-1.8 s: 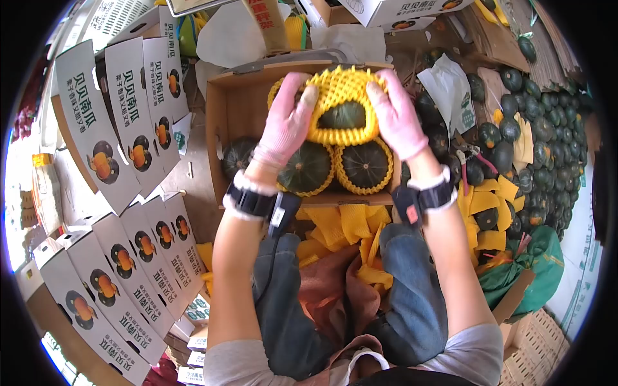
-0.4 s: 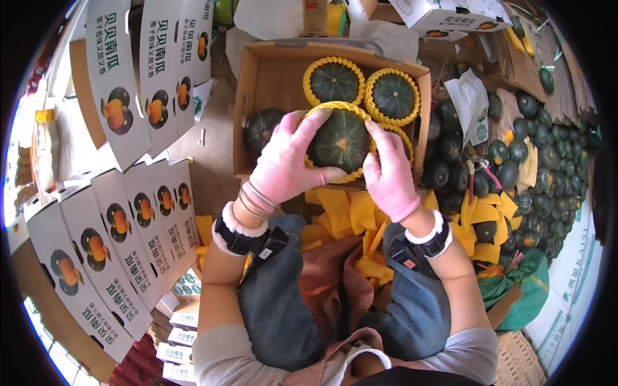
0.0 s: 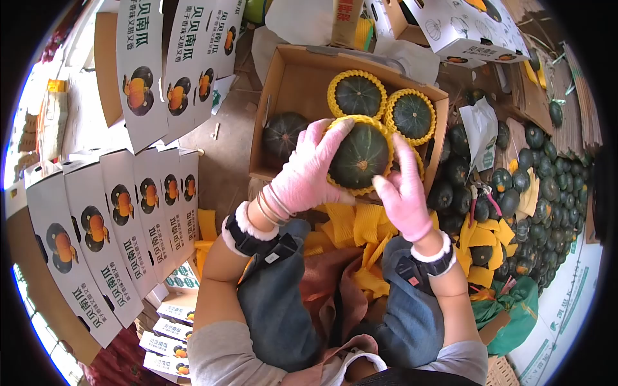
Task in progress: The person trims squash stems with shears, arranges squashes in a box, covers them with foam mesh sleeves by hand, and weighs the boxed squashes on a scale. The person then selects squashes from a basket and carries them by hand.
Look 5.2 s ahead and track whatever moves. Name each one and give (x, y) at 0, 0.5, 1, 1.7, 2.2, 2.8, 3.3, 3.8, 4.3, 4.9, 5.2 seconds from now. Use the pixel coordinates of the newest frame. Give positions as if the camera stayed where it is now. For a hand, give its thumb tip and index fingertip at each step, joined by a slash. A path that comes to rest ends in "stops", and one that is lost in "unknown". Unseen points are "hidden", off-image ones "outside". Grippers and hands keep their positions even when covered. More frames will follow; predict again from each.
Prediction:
dark green squash: (359, 153) (296, 76) (290, 83) (304, 87) stops
yellow foam mesh sleeve: (359, 153) (284, 73) (282, 83) (304, 88) stops
dark green squash: (284, 135) (284, 135) (284, 135) (293, 138) (338, 137) (392, 97) stops
yellow foam mesh sleeve: hidden hidden hidden hidden hidden (434, 177) (425, 166) (424, 187) (423, 203) (389, 204) (411, 149)
left hand: (352, 200)/(347, 120) (267, 112)/(255, 89) (265, 112)/(254, 94) (296, 161)/(305, 124) (342, 163)/(365, 113) (432, 229)/(419, 193) (420, 200)/(408, 190) (405, 190)/(408, 180) (415, 209)/(416, 189) (391, 167)/(397, 167) (401, 129)/(396, 131)
right hand: (379, 177)/(394, 133) (284, 105)/(305, 44) (283, 109)/(289, 62) (375, 246)/(356, 227) (379, 224)/(374, 222) (424, 221)/(432, 204) (426, 194)/(431, 171) (448, 194)/(443, 174) (412, 194)/(416, 181) (415, 234)/(383, 206) (460, 147)/(440, 135)

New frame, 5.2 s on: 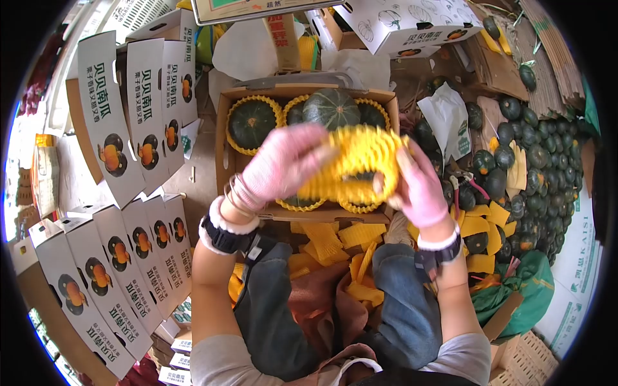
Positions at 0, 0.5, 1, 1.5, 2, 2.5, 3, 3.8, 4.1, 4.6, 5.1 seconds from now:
dark green squash: (331, 112) (300, 185) (302, 174) (297, 176) (297, 176) (240, 175) (241, 189) (249, 183) stops
yellow foam mesh sleeve: (352, 164) (301, 175) (302, 171) (297, 177) (298, 176) (235, 175) (236, 189) (251, 182) stops
left hand: (329, 150)/(329, 151) (278, 161)/(278, 151) (265, 149)/(268, 150) (296, 195)/(285, 149) (298, 209)/(280, 146) (196, 198)/(199, 172) (221, 200)/(212, 181) (226, 203)/(217, 179) (227, 174)/(226, 155) (225, 165)/(226, 154) (224, 168)/(227, 156)
right hand: (403, 149)/(383, 141) (326, 168)/(329, 159) (321, 138)/(329, 145) (326, 169)/(309, 154) (330, 167)/(312, 146) (237, 206)/(238, 142) (245, 213)/(227, 170) (338, 168)/(358, 126) (375, 213)/(378, 181) (390, 216)/(386, 176) (383, 216)/(374, 189)

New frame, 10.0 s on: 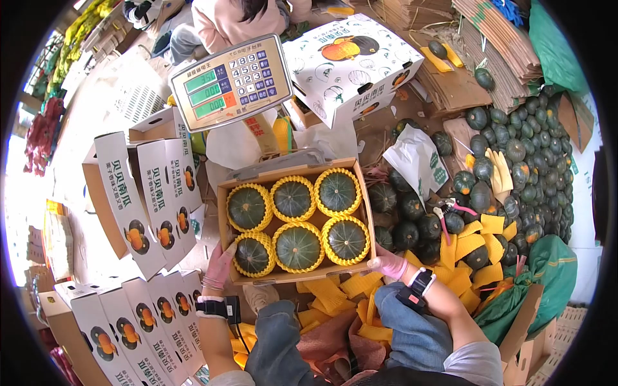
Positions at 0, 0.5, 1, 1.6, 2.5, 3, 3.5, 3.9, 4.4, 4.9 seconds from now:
white printed box lid: (120, 205) (120, 205) (120, 205) (120, 205) (120, 205) (55, 194) (469, 136) (563, 262) (471, 191) (476, 185)
weighing scale with keypad display: (230, 83) (230, 83) (230, 83) (230, 83) (230, 83) (230, 83) (230, 83) (230, 83) (229, 84) (223, 97)
left hand: (232, 244)/(234, 234) (232, 245)/(232, 233) (233, 245)/(233, 234) (233, 245)/(234, 235) (144, 242)/(113, 245) (70, 279)/(75, 267) unknown
right hand: (371, 264)/(353, 237) (370, 264)/(352, 238) (370, 264)/(351, 240) (371, 264)/(352, 238) (371, 263)/(353, 246) (412, 249)/(408, 233) (549, 325)/(564, 271) (584, 247)/(582, 220) (518, 202)/(513, 189) (501, 211)/(498, 197)

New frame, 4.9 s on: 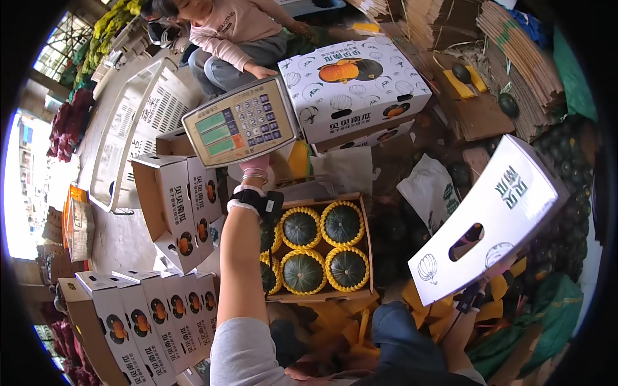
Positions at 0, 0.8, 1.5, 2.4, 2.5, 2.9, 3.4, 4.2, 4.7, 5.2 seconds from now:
white printed box lid: (488, 220) (461, 204) (474, 207) (469, 208) (468, 208) (467, 209) (470, 206) (466, 208) (441, 181) (443, 157)
weighing scale with keypad display: (241, 123) (221, 142) stops
left hand: (265, 142)/(255, 135) (335, 234)/(326, 205) (337, 231)/(326, 205) unknown
right hand: (509, 250)/(508, 234) (494, 251)/(490, 232) (494, 251)/(494, 235) (496, 249)/(490, 232) (496, 249)/(490, 232) (496, 251)/(491, 232) (504, 248)/(496, 226) (508, 247)/(499, 228) (499, 227)/(489, 212) (498, 204)/(486, 187)

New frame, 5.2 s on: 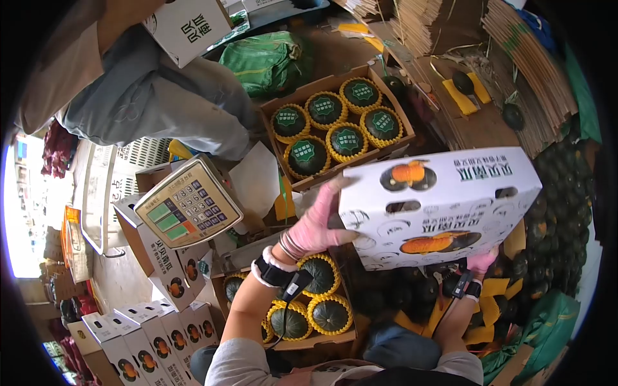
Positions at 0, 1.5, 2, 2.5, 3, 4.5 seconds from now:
white printed box lid: (436, 207) (338, 114) (334, 126) (335, 131) (334, 155) (334, 155)
left hand: (356, 237)/(348, 172) (258, 90)/(273, 88) (250, 106)/(265, 104) (292, 140)/(284, 122) (303, 284)/(301, 267) (262, 202)/(277, 193)
right hand: (495, 242)/(484, 220) (417, 100)/(413, 114) (414, 110)/(414, 126) (392, 123)/(396, 107) (374, 264)/(383, 221) (431, 193)/(415, 176)

